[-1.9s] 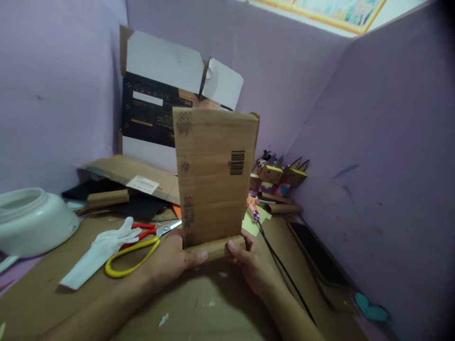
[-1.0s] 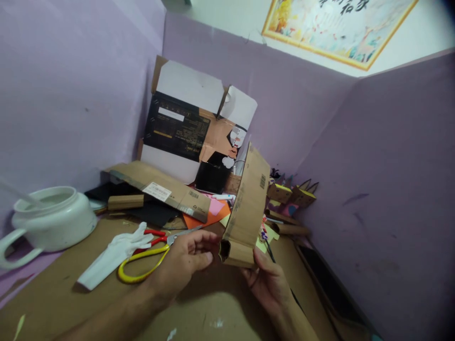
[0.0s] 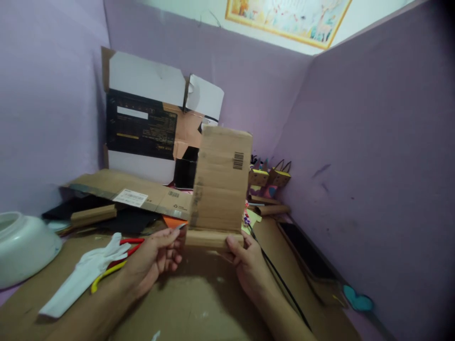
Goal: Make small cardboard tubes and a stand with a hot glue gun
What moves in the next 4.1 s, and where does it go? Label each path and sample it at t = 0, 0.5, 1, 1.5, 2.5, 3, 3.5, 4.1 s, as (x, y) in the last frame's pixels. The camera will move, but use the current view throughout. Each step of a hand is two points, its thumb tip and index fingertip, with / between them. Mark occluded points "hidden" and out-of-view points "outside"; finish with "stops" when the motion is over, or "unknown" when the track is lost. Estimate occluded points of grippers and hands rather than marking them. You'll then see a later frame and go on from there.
brown cardboard sheet with barcode and rolled end: (220, 188) (212, 202) (210, 185) (208, 201) (206, 267) (204, 323) (223, 338) outside
left hand: (187, 236)/(187, 237) (197, 251)/(192, 258) (188, 234)/(189, 240) (183, 235)/(183, 232) unknown
right hand: (231, 237)/(229, 229) (226, 237)/(222, 234) (218, 252)/(220, 229) (224, 261)/(217, 235) (296, 182)/(288, 183) (198, 289)/(198, 293) (195, 287)/(203, 286) (193, 286)/(203, 282)

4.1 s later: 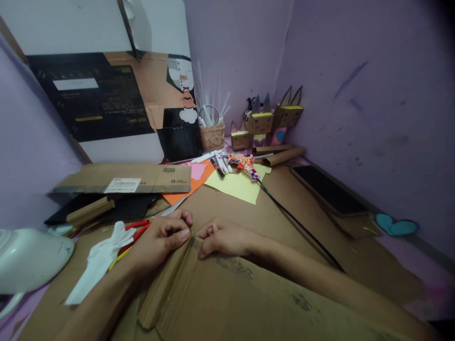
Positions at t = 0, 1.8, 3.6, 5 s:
brown cardboard sheet with barcode and rolled end: (242, 303) (248, 157) (257, 149) (229, 174)
small cardboard tube: (90, 209) (90, 209) (87, 196) (169, 209)
left hand: (192, 232)/(182, 248) (200, 231)/(199, 205) (113, 205)/(109, 191) (173, 201)/(177, 206)

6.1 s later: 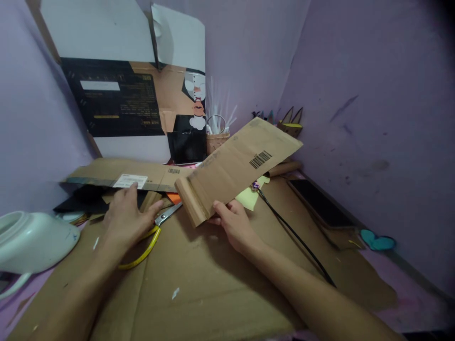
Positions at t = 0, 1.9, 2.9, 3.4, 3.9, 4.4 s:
brown cardboard sheet with barcode and rolled end: (235, 170) (182, 231) (199, 247) (201, 250) (182, 142) (198, 170)
left hand: (162, 200)/(145, 185) (158, 216)/(168, 211) (204, 235)/(208, 255) (200, 236)/(205, 259) unknown
right hand: (213, 202)/(211, 203) (218, 208)/(233, 201) (210, 236)/(210, 233) (211, 240)/(209, 245) (232, 180)/(235, 186) (218, 235)/(215, 243)

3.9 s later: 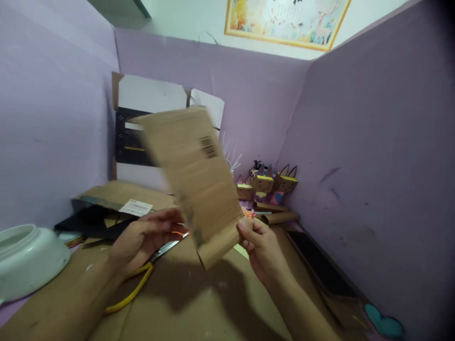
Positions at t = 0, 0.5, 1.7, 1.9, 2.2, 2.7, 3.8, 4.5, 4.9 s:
brown cardboard sheet with barcode and rolled end: (198, 185) (207, 210) (203, 247) (202, 234) (202, 242) (197, 226) (190, 206) (192, 196) (198, 200)
right hand: (235, 226)/(237, 232) (217, 284)/(212, 292) (215, 299)/(215, 277) (215, 299)/(216, 274) (216, 301)/(217, 282) (215, 298)/(211, 304) (230, 282)/(233, 302) (231, 281)/(237, 306) (231, 278)/(236, 301)

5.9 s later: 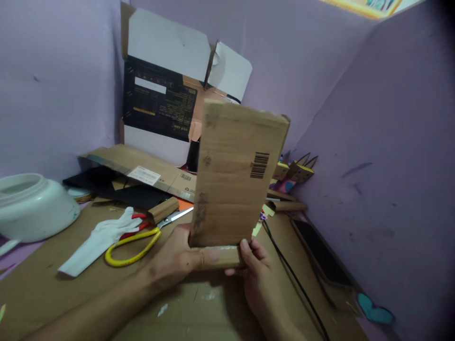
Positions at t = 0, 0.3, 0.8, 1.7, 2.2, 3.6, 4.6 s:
brown cardboard sheet with barcode and rolled end: (231, 185) (237, 193) (235, 192) (248, 184) (254, 181) (222, 184) (224, 194)
left hand: (222, 252)/(226, 230) (222, 257)/(216, 237) (219, 250)/(210, 239) (223, 251)/(218, 235) (222, 250)/(219, 241) (211, 233)/(205, 230) (213, 232)/(209, 244)
right hand: (240, 240)/(235, 235) (245, 238)/(241, 234) (235, 255)/(238, 233) (238, 255)/(245, 238) (237, 255)/(241, 240) (229, 234)/(228, 224) (252, 228)/(247, 247)

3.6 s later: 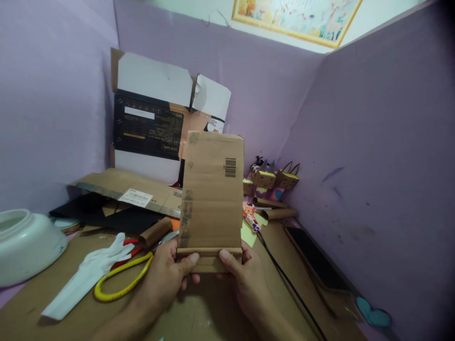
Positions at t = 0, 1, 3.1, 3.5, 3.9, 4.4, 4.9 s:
brown cardboard sheet with barcode and rolled end: (212, 201) (215, 211) (218, 197) (171, 170) (175, 173) (186, 178) (194, 185)
colorful patterned hot glue gun: (250, 215) (250, 215) (250, 215) (250, 215) (245, 211) (252, 204) (257, 237)
left hand: (204, 253)/(199, 250) (206, 252)/(204, 264) unknown
right hand: (222, 252)/(222, 241) (244, 242)/(242, 263) (238, 244)/(233, 236) (263, 227)/(258, 219) (248, 217)/(256, 225) (243, 215)/(246, 213) (254, 257)/(255, 258)

